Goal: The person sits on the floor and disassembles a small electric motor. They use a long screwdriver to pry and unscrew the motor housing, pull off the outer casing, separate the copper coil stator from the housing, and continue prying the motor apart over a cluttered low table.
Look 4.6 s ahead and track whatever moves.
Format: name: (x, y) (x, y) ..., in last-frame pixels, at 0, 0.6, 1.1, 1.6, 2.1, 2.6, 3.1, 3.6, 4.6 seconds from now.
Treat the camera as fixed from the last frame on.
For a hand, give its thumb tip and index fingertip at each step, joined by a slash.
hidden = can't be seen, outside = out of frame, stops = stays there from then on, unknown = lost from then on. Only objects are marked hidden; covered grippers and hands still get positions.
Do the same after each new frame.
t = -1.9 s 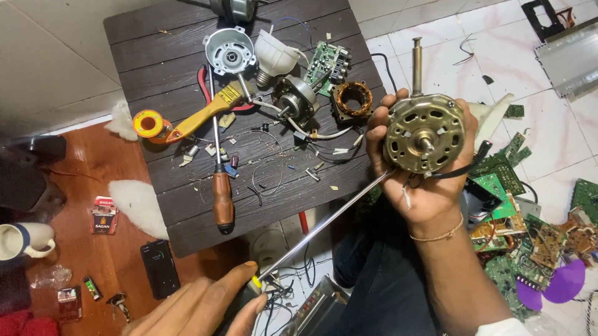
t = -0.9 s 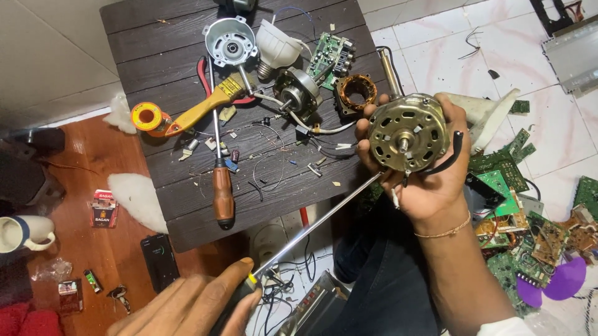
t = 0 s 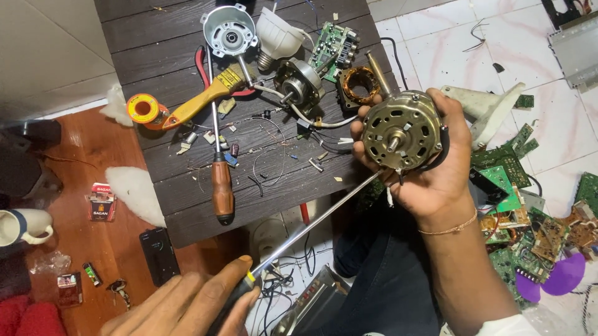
brass-colored electric motor: (403, 132) (398, 133) (384, 141) (375, 145) (373, 148) (373, 150) (373, 151) (390, 140) (387, 136)
long screwdriver with black and yellow handle: (290, 243) (288, 243) (287, 240) (293, 239) (296, 241) (295, 243) (294, 245) (299, 239) (299, 229)
left hand: (248, 288)/(236, 260) (248, 288)/(236, 261) (247, 279)/(243, 256) (258, 280)/(258, 252) (270, 282)/(266, 257) (271, 282)/(267, 257) (270, 282)/(270, 256) (275, 276)/(283, 258) (250, 268)/(253, 240)
right hand: (437, 92)/(377, 96) (433, 92)/(373, 99) (413, 101)/(367, 105) (396, 109)/(386, 107) (391, 113)/(384, 110) (388, 116)/(383, 113) (387, 118)/(381, 111) (419, 104)/(391, 101) (413, 103)/(406, 105)

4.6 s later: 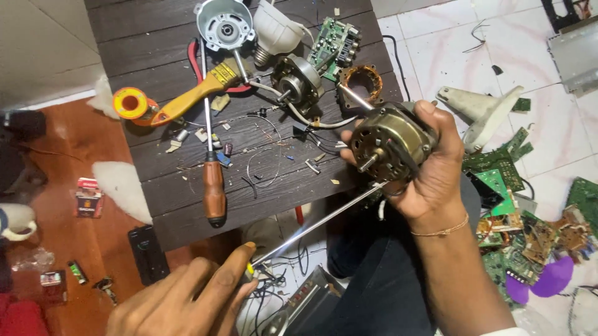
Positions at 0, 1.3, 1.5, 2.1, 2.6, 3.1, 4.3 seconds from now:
brass-colored electric motor: (392, 144) (408, 135) (404, 138) (392, 138) (390, 140) (390, 143) (395, 129)
long screwdriver with black and yellow handle: (294, 239) (301, 243) (302, 246) (304, 242) (313, 242) (309, 250) (318, 245)
left hand: (241, 280)/(244, 250) (249, 287)/(254, 249) (255, 290)/(259, 251) (260, 284)/(261, 254) (274, 284)/(279, 255) (280, 292)/(283, 262) (250, 304)/(248, 262)
right hand: (424, 111)/(415, 111) (447, 100)/(395, 87) (443, 104)/(394, 87) (424, 105)/(385, 90) (418, 108)/(384, 94) (412, 113)/(379, 98) (432, 99)/(395, 80)

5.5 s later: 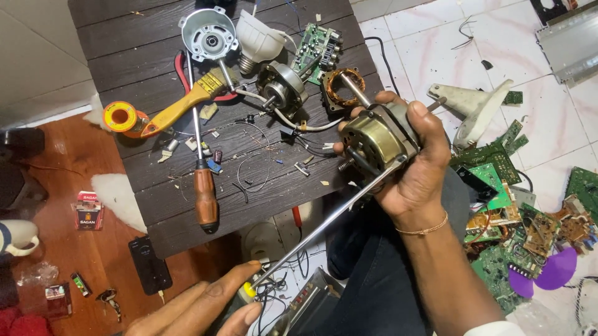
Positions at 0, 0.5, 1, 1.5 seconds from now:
brass-colored electric motor: (379, 138) (372, 147) (374, 151) (380, 145)
long screwdriver with black and yellow handle: (306, 241) (314, 243) (317, 250) (234, 263)
left hand: (253, 302)/(252, 266) (260, 307)/(264, 277) (263, 312)/(277, 299) (220, 295)/(224, 263)
right hand: (416, 112)/(379, 93) (398, 119)/(364, 102) (397, 122)/(361, 111) (415, 111)/(381, 106)

